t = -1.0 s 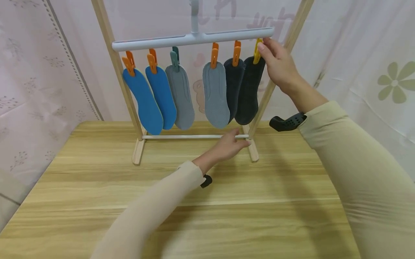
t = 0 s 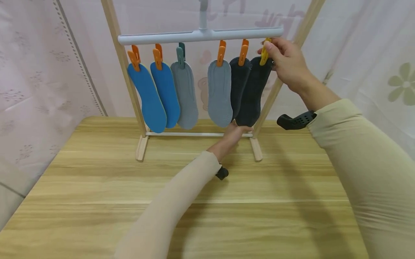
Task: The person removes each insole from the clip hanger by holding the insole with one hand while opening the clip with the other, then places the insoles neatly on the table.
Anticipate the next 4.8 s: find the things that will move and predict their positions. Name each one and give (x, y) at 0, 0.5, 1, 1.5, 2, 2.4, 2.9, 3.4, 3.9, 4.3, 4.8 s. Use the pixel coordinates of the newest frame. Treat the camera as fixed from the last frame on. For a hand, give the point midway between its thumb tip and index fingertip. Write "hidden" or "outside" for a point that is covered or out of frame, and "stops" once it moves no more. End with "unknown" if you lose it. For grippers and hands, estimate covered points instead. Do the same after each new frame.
dark gray insole: (254, 93) (254, 97) (254, 99) (253, 102) (256, 107) (257, 117) (252, 138) (252, 149) (249, 151) stops
left hand: (253, 121) (252, 123) (254, 126) (255, 129) (254, 134) (254, 144) (254, 149) (254, 157) (255, 162) (255, 164) (255, 167)

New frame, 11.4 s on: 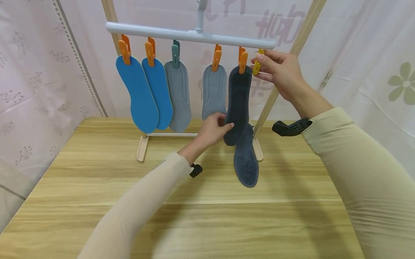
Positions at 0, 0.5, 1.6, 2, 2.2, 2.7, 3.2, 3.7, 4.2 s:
yellow clip: (258, 63) (261, 62) (262, 57) (263, 53) (263, 51) (264, 47) hidden hidden hidden
left hand: (237, 120) (237, 127) (236, 125) (237, 123) (237, 121) (237, 121) (240, 123) (241, 126) (239, 131)
right hand: (263, 54) (267, 52) (270, 43) (255, 51) (253, 49) (246, 47) (244, 50) (243, 50) (241, 52)

